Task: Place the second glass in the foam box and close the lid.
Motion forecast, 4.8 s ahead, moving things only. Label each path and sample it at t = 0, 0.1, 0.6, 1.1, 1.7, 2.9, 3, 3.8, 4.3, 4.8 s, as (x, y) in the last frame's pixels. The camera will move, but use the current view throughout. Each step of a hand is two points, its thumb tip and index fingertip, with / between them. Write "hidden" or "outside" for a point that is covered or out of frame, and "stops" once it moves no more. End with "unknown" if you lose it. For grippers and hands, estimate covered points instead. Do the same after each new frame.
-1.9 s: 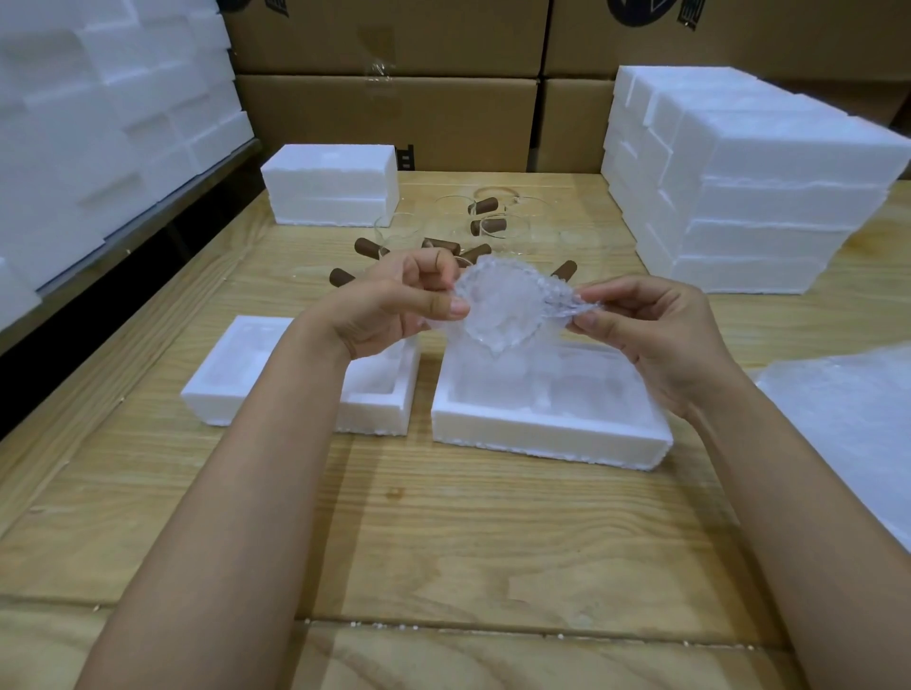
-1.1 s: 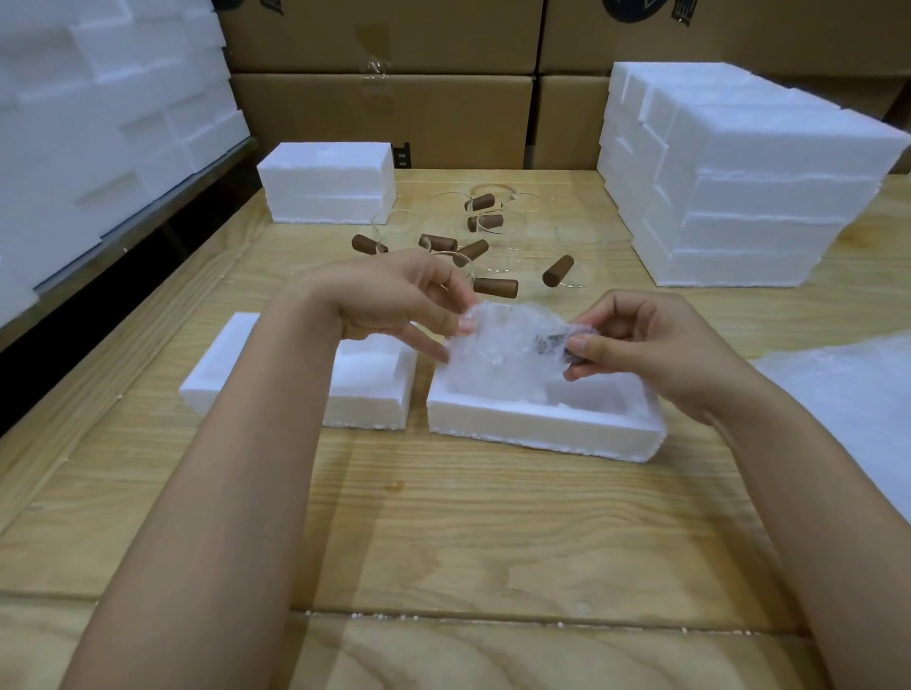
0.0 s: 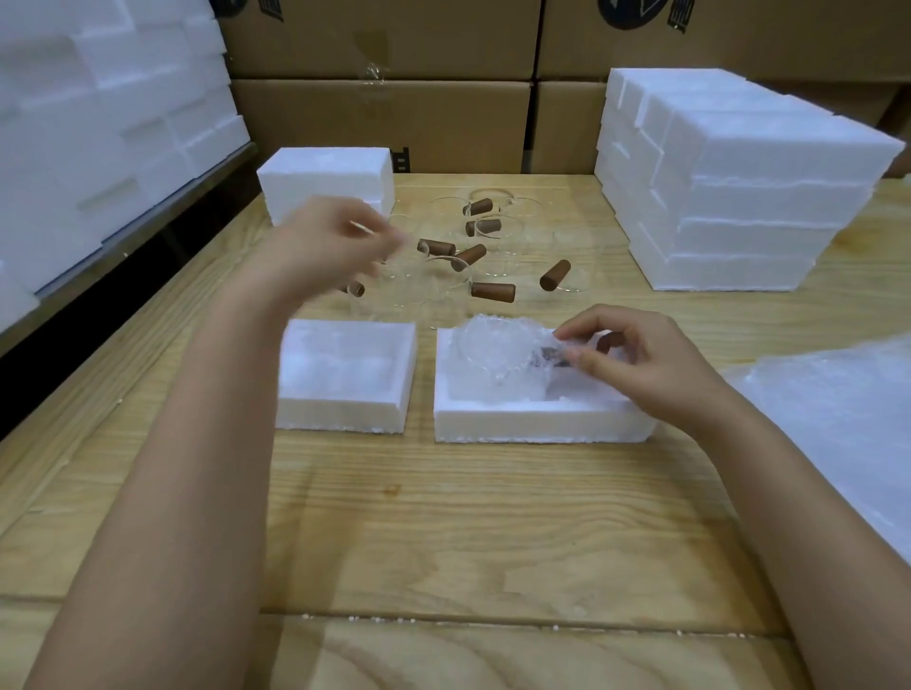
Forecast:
white foam box base: (544, 403) (544, 403) (544, 403) (544, 403) (544, 403) (544, 403) (544, 403) (541, 421) (537, 380) (545, 385)
white foam box lid: (313, 376) (313, 376) (254, 338) (446, 192) (583, 307) (554, 351) (553, 351) (551, 349) (548, 313) (555, 319)
left hand: (403, 236)/(397, 238) (282, 249)/(272, 223) (193, 317)/(171, 306) (328, 181)/(302, 143) (481, 335)/(463, 271) (486, 378)/(478, 318) (482, 383)/(485, 314) (478, 430)/(482, 307) (457, 362)/(455, 252) (461, 366)/(458, 269)
right hand: (558, 350)/(553, 341) (583, 324)/(569, 317) (598, 307)/(583, 314) (671, 230)/(629, 205) (678, 258)/(631, 251) (622, 318)/(596, 298) (621, 316)/(604, 293) (605, 442)/(612, 320) (638, 379)/(614, 293) (655, 337)/(615, 304)

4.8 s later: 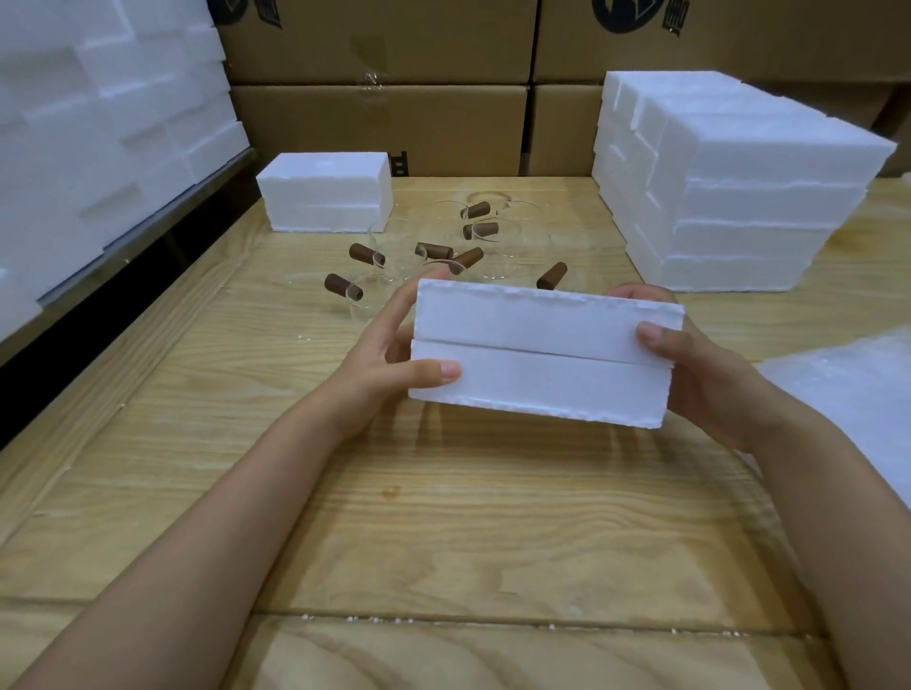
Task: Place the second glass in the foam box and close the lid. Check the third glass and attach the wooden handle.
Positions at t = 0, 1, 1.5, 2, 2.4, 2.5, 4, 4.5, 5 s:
white foam box base: (539, 387) (313, 103) (317, 152) stops
white foam box lid: (548, 322) (315, 54) (316, 115) stops
clear glass cup with wooden handle: (547, 282) (547, 282) (547, 282) (547, 282) (547, 282) (547, 282) (572, 291) (514, 302) (525, 314)
left hand: (457, 369)/(454, 273) (231, 48)/(261, 37) (245, 110)/(277, 107) (247, 62)/(230, 40) (497, 270)/(518, 269) (516, 323)/(536, 323) (561, 336)/(515, 279) (549, 335)/(504, 272) (552, 344)/(524, 273)
right hand: (648, 338)/(609, 306) (381, 25)/(370, 28) (375, 83)/(373, 77) (433, 32)/(446, 32) (597, 262)/(589, 255) (589, 304)/(581, 297) (627, 281)/(607, 286) (561, 282)/(548, 289) (553, 267)/(567, 312)

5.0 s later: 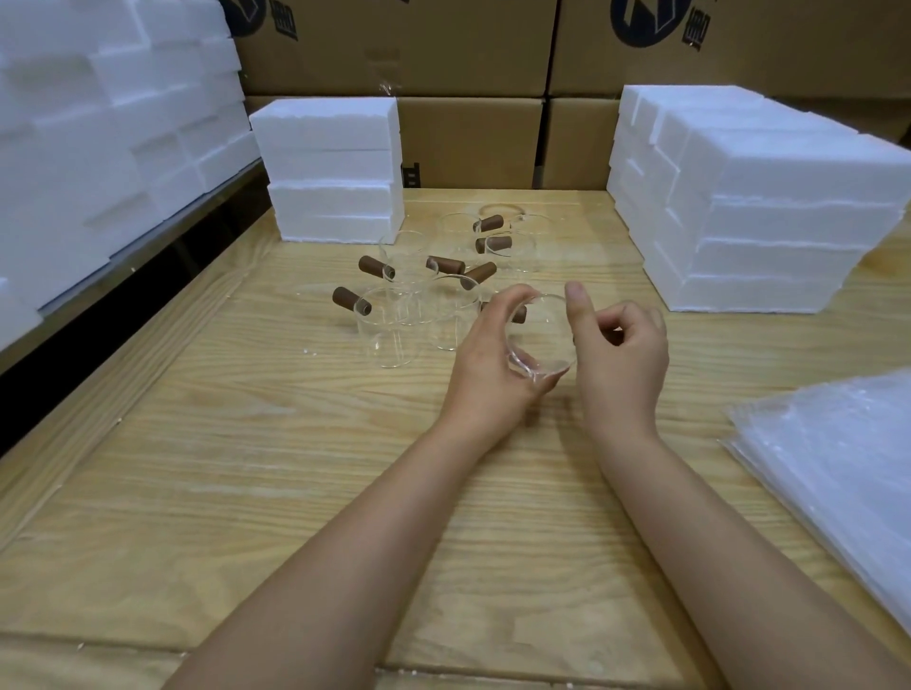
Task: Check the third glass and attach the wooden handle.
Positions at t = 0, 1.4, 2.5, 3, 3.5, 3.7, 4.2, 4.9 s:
clear glass cup with wooden handle: (541, 336) (515, 324) (504, 342) (488, 331) (499, 321) (502, 318) (499, 336) (507, 358)
left hand: (568, 367)/(540, 292) (545, 354)/(512, 283) (548, 380)/(503, 296) (532, 364)/(488, 294) (538, 370)/(480, 273) (552, 387)/(465, 255) (525, 364)/(493, 281) (522, 379)/(508, 311)
right hand: (571, 287)/(586, 334) (516, 352)/(527, 282) (534, 302)/(533, 332) (505, 332)/(518, 308) (549, 309)/(557, 305) (559, 302)/(566, 305) (561, 299)/(559, 323) (491, 320)/(549, 323)

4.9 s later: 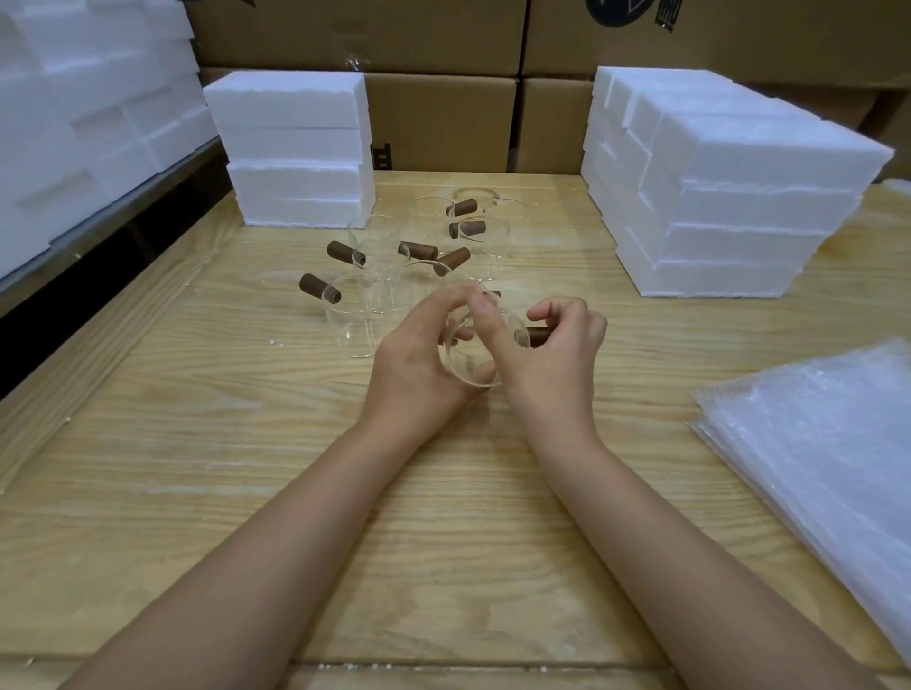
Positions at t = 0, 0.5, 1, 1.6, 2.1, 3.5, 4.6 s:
clear glass cup with wooden handle: (481, 346) (472, 327) (462, 318) (483, 340) (462, 322) (475, 299) (473, 287)
left hand: (496, 367)/(481, 298) (492, 359)/(467, 289) (489, 354)/(462, 280) (499, 375)/(485, 301) (501, 353)/(458, 286) (454, 282)/(460, 274) (459, 286)/(471, 279)
right hand: (463, 308)/(523, 310) (427, 356)/(500, 302) (448, 356)/(485, 300) (466, 297)/(519, 314) (486, 304)/(491, 303) (532, 284)/(542, 282) (479, 304)/(481, 314)

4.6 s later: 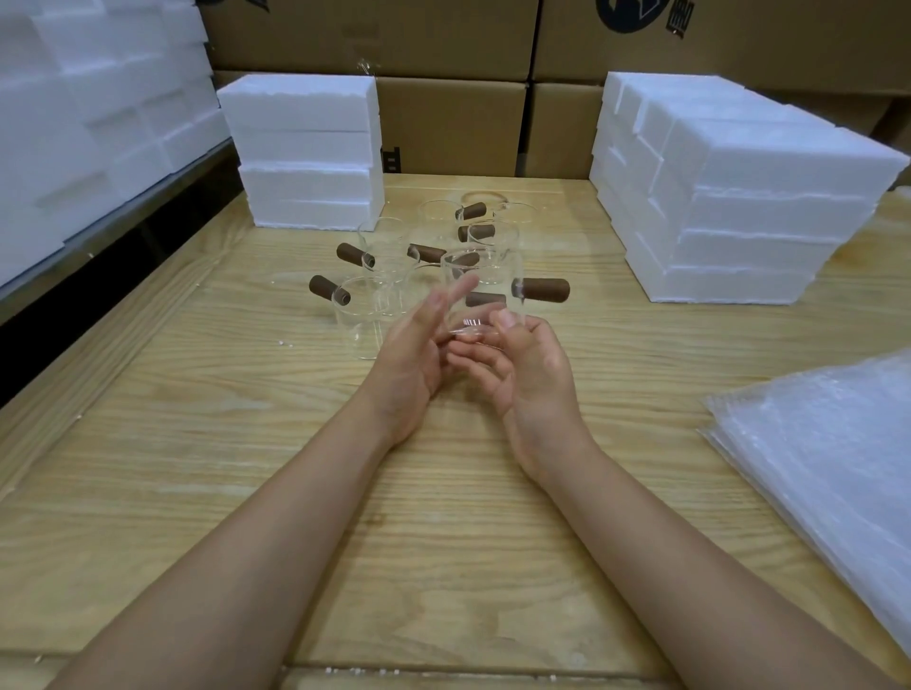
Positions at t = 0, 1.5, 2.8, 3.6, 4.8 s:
clear glass cup with wooden handle: (484, 290) (489, 291) (503, 302) (497, 304) (485, 310)
left hand: (471, 289)/(482, 282) (495, 325)/(468, 268) (490, 336)/(470, 296) (491, 334)/(470, 289) (469, 304)/(483, 294)
right hand: (491, 307)/(491, 318) (497, 298)/(521, 288) (507, 305)/(527, 292) (537, 282)/(520, 281) (513, 300)/(513, 277)

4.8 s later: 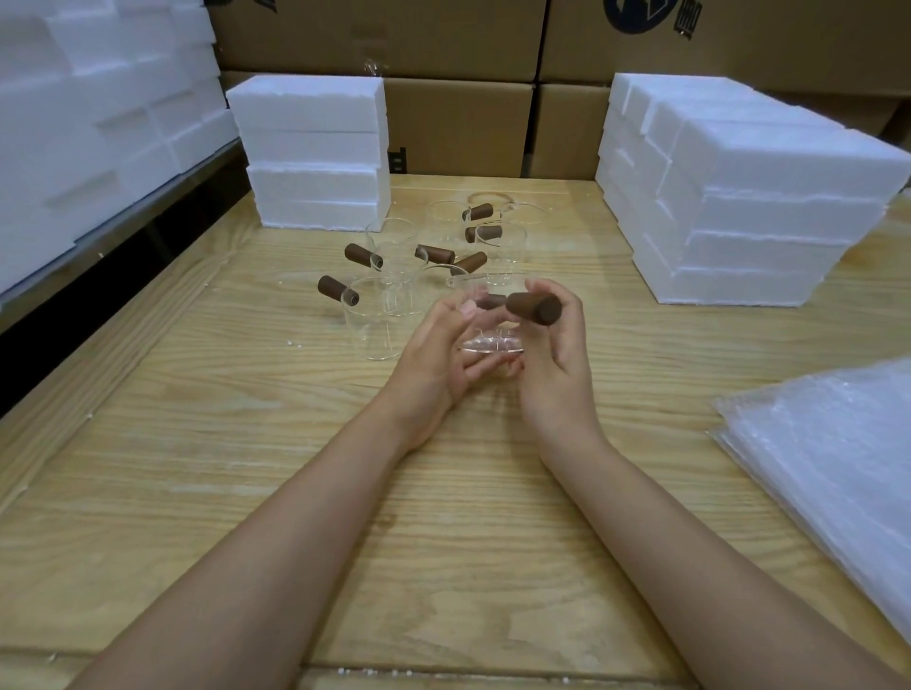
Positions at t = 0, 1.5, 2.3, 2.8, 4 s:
clear glass cup with wooden handle: (495, 312) (496, 327) (486, 327) (482, 315) (513, 319)
left hand: (480, 305)/(492, 295) (499, 315)/(502, 312) (484, 303)/(508, 322) (479, 296)/(501, 300) (522, 365)/(494, 274)
right hand: (523, 301)/(524, 278) (515, 303)/(545, 322) (480, 332)/(487, 295) (522, 288)/(474, 285) (573, 323)/(555, 323)

